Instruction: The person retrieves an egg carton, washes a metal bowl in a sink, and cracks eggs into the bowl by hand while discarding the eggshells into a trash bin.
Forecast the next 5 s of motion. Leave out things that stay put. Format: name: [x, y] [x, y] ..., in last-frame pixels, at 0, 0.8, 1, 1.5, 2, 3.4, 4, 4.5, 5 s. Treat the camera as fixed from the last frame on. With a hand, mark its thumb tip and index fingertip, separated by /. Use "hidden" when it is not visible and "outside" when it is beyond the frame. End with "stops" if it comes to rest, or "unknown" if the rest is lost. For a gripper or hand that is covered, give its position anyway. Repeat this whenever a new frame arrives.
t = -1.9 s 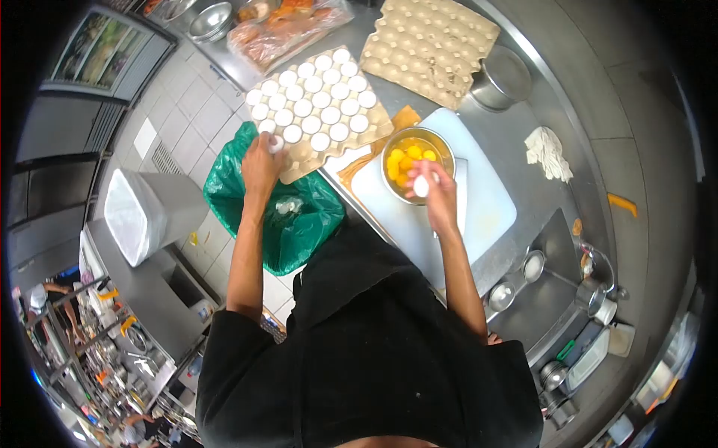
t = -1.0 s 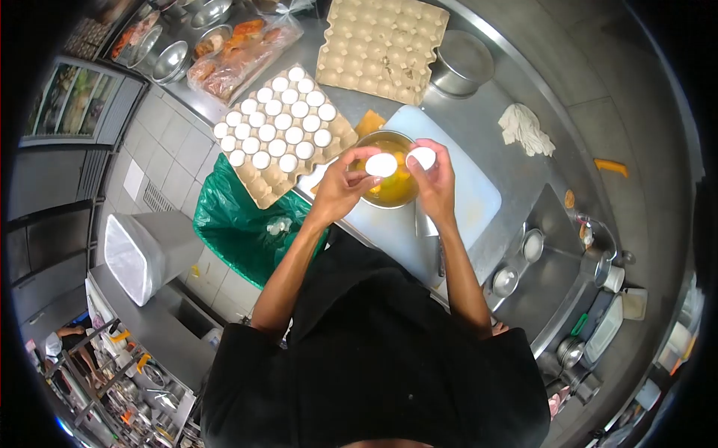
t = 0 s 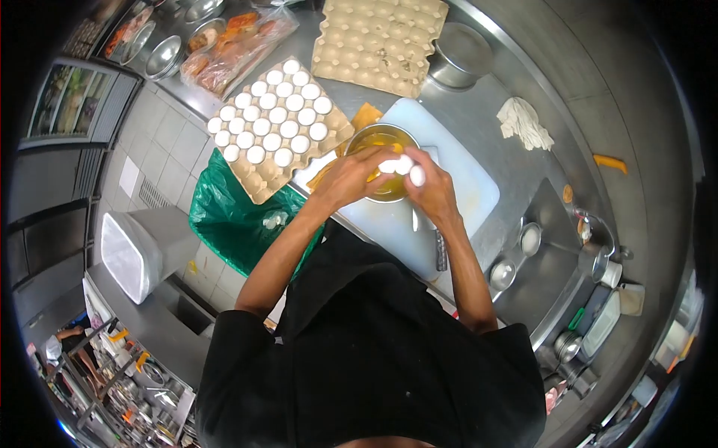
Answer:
white egg: [417, 176] [400, 171] [402, 160] [422, 148] [406, 158] [408, 159] [407, 158] [284, 217] [322, 181]
white egg: [283, 157] [281, 155] [328, 152] [384, 154] [384, 137] [386, 157] [384, 154] [251, 215] hidden
white egg: [300, 143] [300, 143] [300, 143] [300, 143] [300, 143] [300, 143] [300, 143] [300, 143] [282, 154]
left hand: [389, 173]/[397, 153] [289, 158]/[271, 147] [331, 160]/[321, 141] [386, 166]/[379, 138] [388, 151]/[386, 127] [392, 163]/[403, 143] [390, 160]/[401, 141] [276, 222]/[270, 194] [289, 152]/[275, 140]
right hand: [408, 173]/[407, 147] [400, 159]/[395, 150] [395, 162]/[402, 140] [420, 144]/[417, 129] [417, 147]/[405, 133] [408, 170]/[405, 136] [422, 167]/[408, 137] [298, 235]/[282, 193] [327, 181]/[321, 168]

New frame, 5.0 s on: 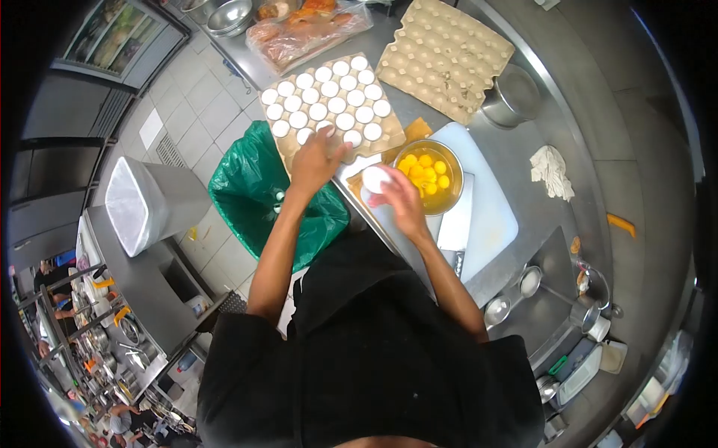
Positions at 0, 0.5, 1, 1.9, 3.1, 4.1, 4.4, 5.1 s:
white egg: [376, 179] [452, 179] [477, 177] [446, 194] [473, 167] [463, 196] [433, 203] hidden
white egg: [333, 143] [389, 147] [436, 170] [419, 186] hidden hidden hidden hidden
white egg: [304, 136] [304, 136] [304, 136] [304, 136] [436, 165] [442, 182] [361, 182] hidden
white egg: [352, 138] [352, 138] [352, 138] [352, 138] [352, 138] [352, 138] [352, 138] [375, 130]
left hand: [348, 143]/[334, 128] [397, 155]/[388, 136] [443, 182]/[441, 157] [421, 193]/[435, 177] [441, 178]/[438, 149] [437, 189]/[451, 170] [361, 192]/[370, 171] [374, 144]/[371, 123]
right hand: [383, 181]/[377, 167] [456, 172]/[455, 160] [469, 169]/[472, 158] [433, 190]/[448, 161] [458, 166]/[472, 145] [453, 192]/[459, 170] [421, 201]/[428, 172] [579, 439]/[597, 445]

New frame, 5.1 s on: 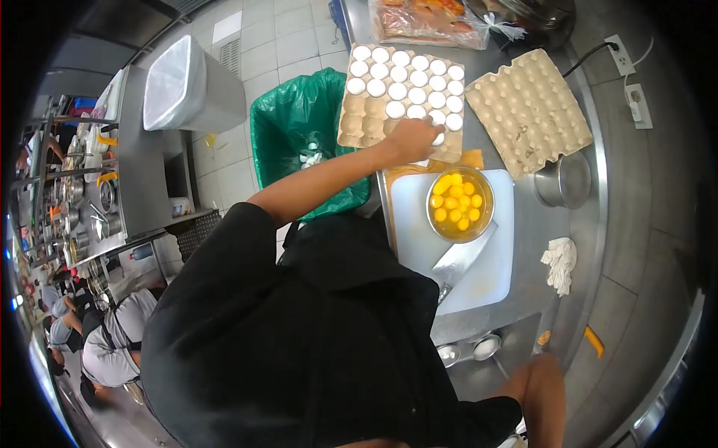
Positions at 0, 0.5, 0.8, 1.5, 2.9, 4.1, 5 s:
white egg: hidden hidden hidden [503, 219] [485, 238] [490, 236] [433, 211]
white egg: [438, 138] [438, 137] [443, 134] [482, 208] [482, 214] [481, 212] hidden
white egg: [395, 110] [395, 110] [395, 110] [395, 110] [395, 110] [395, 110] [379, 104]
left hand: [432, 148]/[440, 129] [433, 144]/[437, 126] [441, 148]/[437, 127] [475, 219]/[488, 196] [476, 213]/[485, 201] [469, 208]/[484, 202] [395, 135]/[397, 107]
right hand: outside outside outside [499, 210]/[512, 202] [486, 218]/[488, 208] [483, 223]/[489, 208] [439, 189]/[436, 185]

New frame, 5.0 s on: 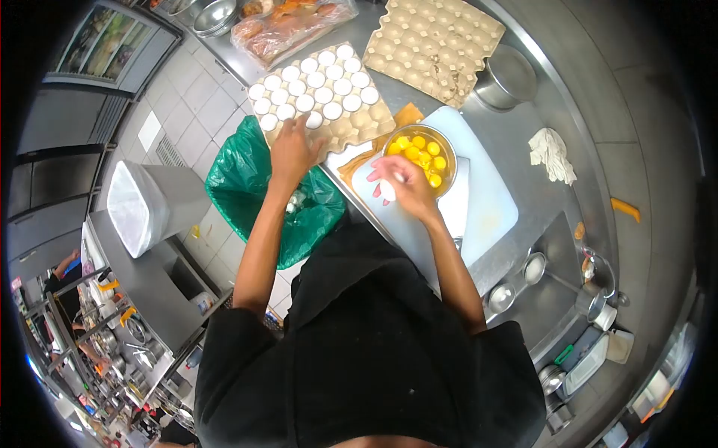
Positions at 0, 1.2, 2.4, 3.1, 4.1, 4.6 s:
white egg: [389, 188] [461, 171] [463, 172] [458, 169] [458, 171] [315, 194]
white egg: [295, 124] [438, 159] [434, 155] [436, 155] [427, 158] [255, 202]
left hand: [321, 142]/[308, 118] [433, 171]/[436, 143] [427, 155]/[431, 141] [433, 157]/[433, 141] [417, 164]/[429, 149] [274, 205]/[261, 190]
right hand: [382, 166]/[378, 164] [443, 163]/[446, 148] [450, 160]/[448, 152] [443, 159]/[443, 146] [447, 171]/[446, 154] [301, 208]/[294, 187]

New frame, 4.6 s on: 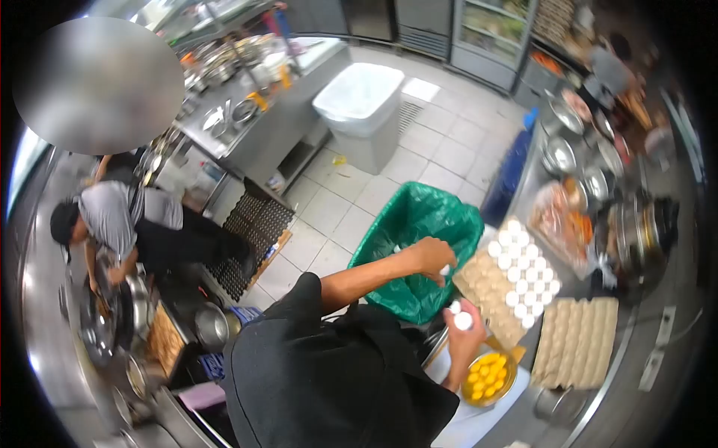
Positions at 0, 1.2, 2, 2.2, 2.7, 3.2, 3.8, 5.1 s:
white egg: [463, 320] [479, 400] [523, 411] [501, 408] [494, 407] [490, 365] [427, 358] [377, 420]
white egg: hidden [519, 274] [524, 392] [516, 389] [502, 389] [504, 352] hidden hidden
trash bin with green liner: [417, 249] [417, 249] [417, 249] [417, 249] [417, 249] [417, 249] [411, 260] [370, 345]
left hand: [441, 283]/[450, 266] [500, 271]/[514, 258] [504, 389]/[522, 379] [497, 392]/[518, 384] [493, 386]/[503, 383] [485, 306]/[492, 296] [365, 294]/[358, 290] [362, 361]/[361, 367]
right hand: [449, 311]/[464, 301] [491, 389]/[489, 385] [523, 402]/[534, 404] [507, 397]/[514, 393] [493, 394]/[503, 390] [486, 348]/[498, 345] [420, 346]/[431, 341] [371, 407]/[380, 404]

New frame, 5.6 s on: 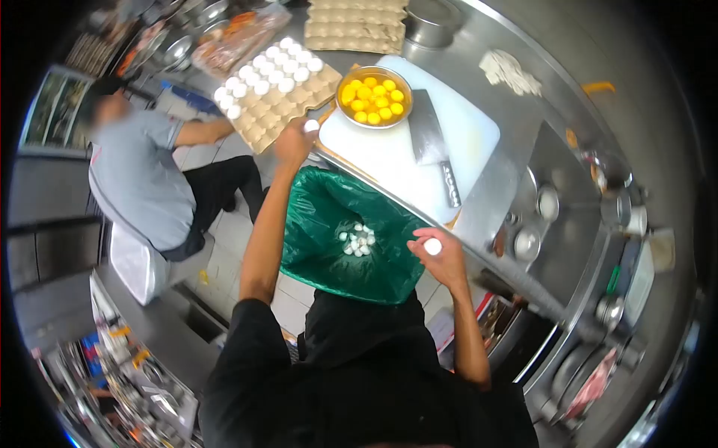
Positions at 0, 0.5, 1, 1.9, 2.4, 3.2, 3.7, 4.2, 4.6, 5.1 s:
white egg: [433, 246] [395, 274] [401, 277] [387, 161] [394, 73] [391, 97] [393, 96] [400, 216] [391, 228] [369, 58]
white egg: [286, 85] [286, 85] [286, 85] [323, 81] [370, 86] [374, 90] [376, 88] [394, 201] hidden hidden
white egg: [301, 75] [301, 75] [301, 75] [301, 75] [301, 75] [301, 75] [301, 75] [301, 75] [305, 73] [355, 80]
white eggshell half: [311, 127] [362, 279] hidden hidden hidden hidden hidden hidden hidden hidden
trash bin with green liner: [350, 235] [345, 241] [374, 242] [369, 234] stops
left hand: [314, 131]/[306, 120] [299, 207]/[273, 195] [333, 206]/[322, 192] [321, 87]/[321, 74] [369, 93]/[374, 75] [374, 90]/[379, 82] [371, 85]/[381, 77] [379, 126]/[379, 108] [314, 79]/[300, 63] [353, 83]/[362, 73]
right hand: [411, 242]/[416, 233] [375, 261]/[383, 255] [382, 267]/[388, 259] [378, 150]/[391, 144] [380, 65]/[394, 59] [374, 89]/[382, 85] [382, 96]/[387, 81] [390, 209]/[404, 191] [377, 215]/[385, 213] [355, 60]/[374, 47]

